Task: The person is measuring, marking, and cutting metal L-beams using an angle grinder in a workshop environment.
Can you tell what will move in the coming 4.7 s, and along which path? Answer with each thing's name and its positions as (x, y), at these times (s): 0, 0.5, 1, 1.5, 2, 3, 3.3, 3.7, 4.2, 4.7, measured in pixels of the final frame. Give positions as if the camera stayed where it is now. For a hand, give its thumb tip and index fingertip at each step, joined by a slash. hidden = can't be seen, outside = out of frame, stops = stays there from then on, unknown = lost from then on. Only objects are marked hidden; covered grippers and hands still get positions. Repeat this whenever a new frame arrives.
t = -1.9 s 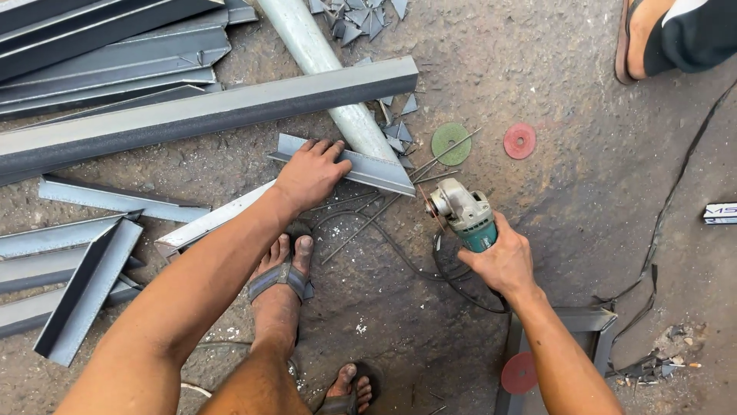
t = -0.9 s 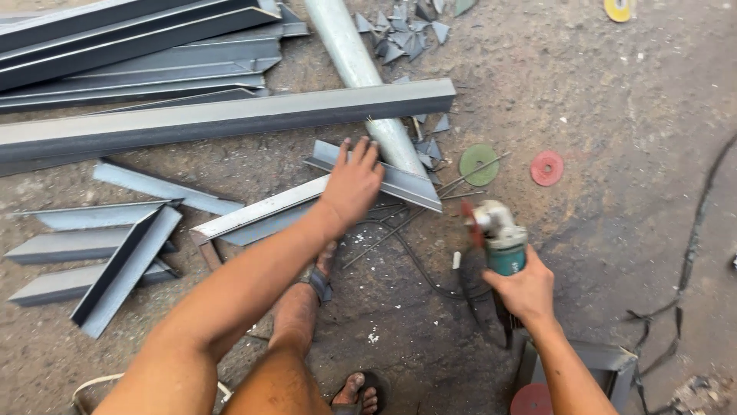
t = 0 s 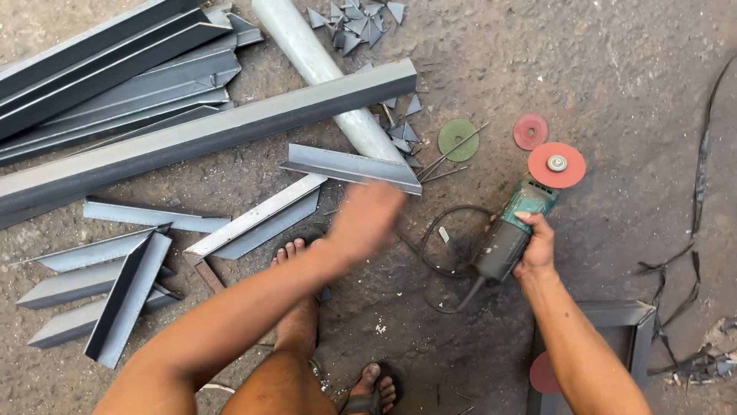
teal angle grinder with red disc: (524, 210) (541, 228) (533, 232) (528, 227) stops
short mitred steel L-beam: (351, 168) (364, 109) (339, 158) (347, 175) (336, 139) (326, 146) (326, 146) (332, 143) (337, 155) (340, 154)
steel try square with brown handle: (256, 216) (256, 216) (256, 216) (256, 216) (256, 216) (232, 210) (140, 155) (440, 98) (343, 109) (329, 101)
left hand: (396, 212)/(398, 205) (343, 138)/(339, 136) (335, 165)/(334, 167) (346, 191)/(359, 160) (338, 146)/(348, 125) (253, 217)/(252, 208) (235, 143)/(219, 155) (349, 149)/(344, 132) (345, 160)/(362, 141) (347, 166)/(378, 146)
right hand: (516, 215)/(502, 208) (518, 225)/(532, 231) (516, 239)/(532, 264) (479, 259)/(519, 269) (436, 241)/(445, 224) (422, 239)/(429, 224) (342, 275)/(353, 205) (440, 172)/(434, 169) (388, 175)/(385, 171) (380, 164)/(376, 176)

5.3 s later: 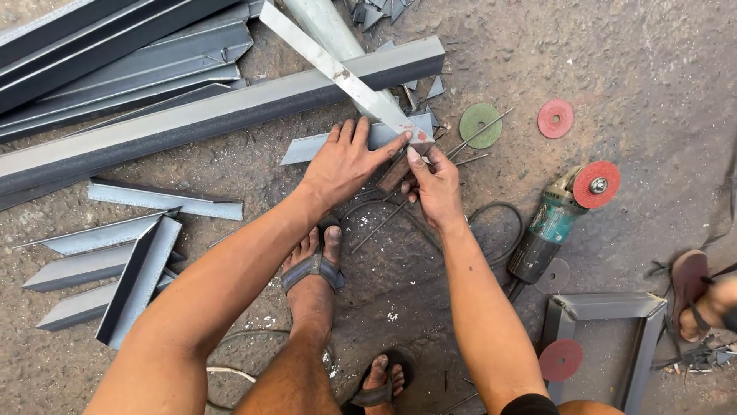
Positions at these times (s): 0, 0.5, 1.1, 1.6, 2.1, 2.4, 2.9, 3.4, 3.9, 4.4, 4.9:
short mitred steel L-beam: (362, 138) (360, 137) (364, 137) (361, 138) (361, 139) (371, 146) (376, 146) (376, 145) (374, 146) stops
left hand: (372, 155)/(407, 132) (376, 155)/(404, 130) (373, 157)/(410, 131) (371, 157)/(410, 132) (369, 157)/(408, 130) (381, 164)/(418, 141) stops
right hand: (410, 151)/(410, 153) (417, 140)/(415, 150) (416, 144)/(415, 155) (415, 144)/(411, 156) (415, 144)/(413, 154) (428, 146)/(423, 157) (426, 151)/(428, 156) (427, 148)/(428, 155) (427, 149)/(429, 156) (425, 155)/(428, 154) (458, 231)/(464, 218)

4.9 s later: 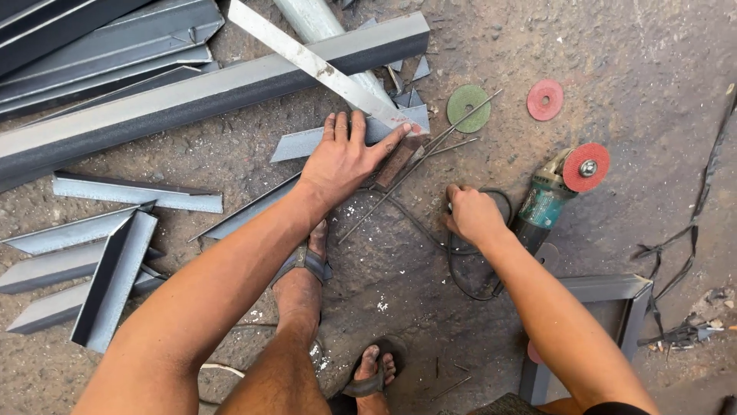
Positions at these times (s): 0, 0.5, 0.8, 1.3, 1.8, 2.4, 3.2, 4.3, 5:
teal angle grinder with red disc: (541, 207) (541, 207) (541, 207) (541, 207) (541, 207) (541, 207) (541, 207) (538, 207) (539, 169)
short mitred steel L-beam: (354, 133) (348, 134) (348, 135) (347, 134) (335, 137) (327, 138) (335, 138) (339, 128) (327, 128)
steel try square with brown handle: (324, 70) (331, 70) (330, 70) (331, 69) (340, 68) (348, 66) (346, 69) (495, 37) (495, 37)
small white chalk piece: (449, 207) (449, 203) (449, 200) (449, 195) (419, 114) (415, 110) (445, 216) stops
left hand: (369, 148)/(404, 125) (370, 150)/(406, 125) (368, 151)/(405, 126) (369, 151)/(404, 125) (374, 148)/(402, 126) (376, 148)/(402, 126) (375, 151)/(402, 128) (353, 136)/(373, 120) (504, 303)/(496, 201)
right hand: (448, 218)/(454, 204) (452, 222)/(459, 200) (458, 209)/(459, 197) (446, 208)/(455, 194) (415, 119)/(416, 110) (411, 118)/(402, 111) (415, 196)/(428, 179) (521, 218)/(545, 245) (522, 174)/(520, 186)

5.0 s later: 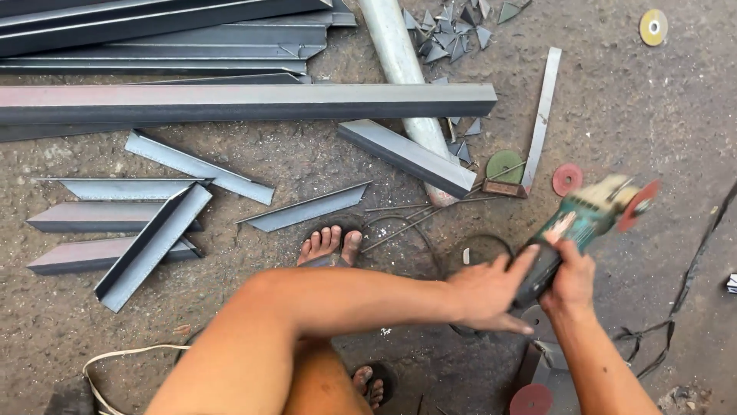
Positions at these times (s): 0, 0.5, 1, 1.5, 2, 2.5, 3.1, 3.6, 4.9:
teal angle grinder with red disc: (567, 234) (599, 234) (563, 247) (528, 253) (517, 251) (515, 249) (514, 247) (512, 246) (504, 243)
left hand: (530, 339)/(532, 252) (493, 320)/(529, 244) (399, 167)/(417, 145) (407, 164)/(417, 158) (412, 160)/(421, 155) (414, 172)/(422, 154) (415, 166)/(422, 154) (416, 170)/(423, 155) (414, 162)/(423, 157)
right hand: (551, 235)/(545, 245) (567, 241)/(582, 221) (532, 259)/(552, 250) (512, 286)/(536, 261) (505, 281)/(529, 259) (505, 281)/(527, 258) (508, 280)/(528, 259) (505, 279)/(530, 256) (498, 278)/(525, 249)

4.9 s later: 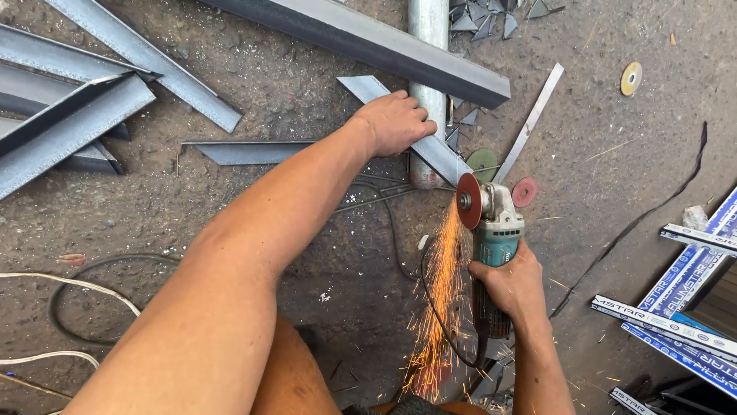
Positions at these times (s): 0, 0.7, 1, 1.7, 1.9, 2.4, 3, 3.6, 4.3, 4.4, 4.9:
teal angle grinder with red disc: (495, 242) (496, 243) (518, 237) (519, 231) (520, 229) (518, 221) (518, 221) (516, 211) (515, 205) (515, 203) (513, 197)
right hand: (469, 271)/(497, 249) (472, 273)/(499, 255) (490, 266)/(520, 248) (494, 267)/(525, 242) (494, 267)/(525, 241) (490, 259)/(524, 234) (490, 262)/(523, 236) (488, 249)/(519, 227) (487, 244)/(520, 219) (487, 242)/(520, 218) (484, 240)/(519, 213)

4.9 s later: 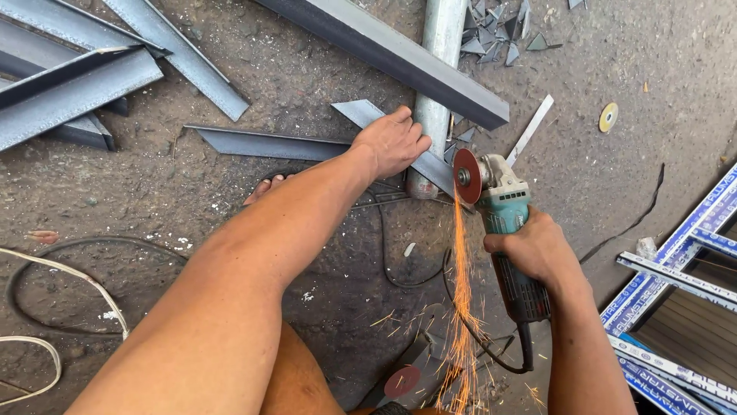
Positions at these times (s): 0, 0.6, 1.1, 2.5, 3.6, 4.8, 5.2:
teal angle grinder with red disc: (506, 216) (505, 242) (503, 222) (505, 217) (530, 236) (519, 233) (520, 228)
right hand: (476, 253)/(508, 231) (474, 276)/(507, 253) (472, 253)/(504, 231) (472, 253)/(505, 231) (504, 264)/(532, 244) (496, 264)/(524, 242) (497, 263)/(526, 239)

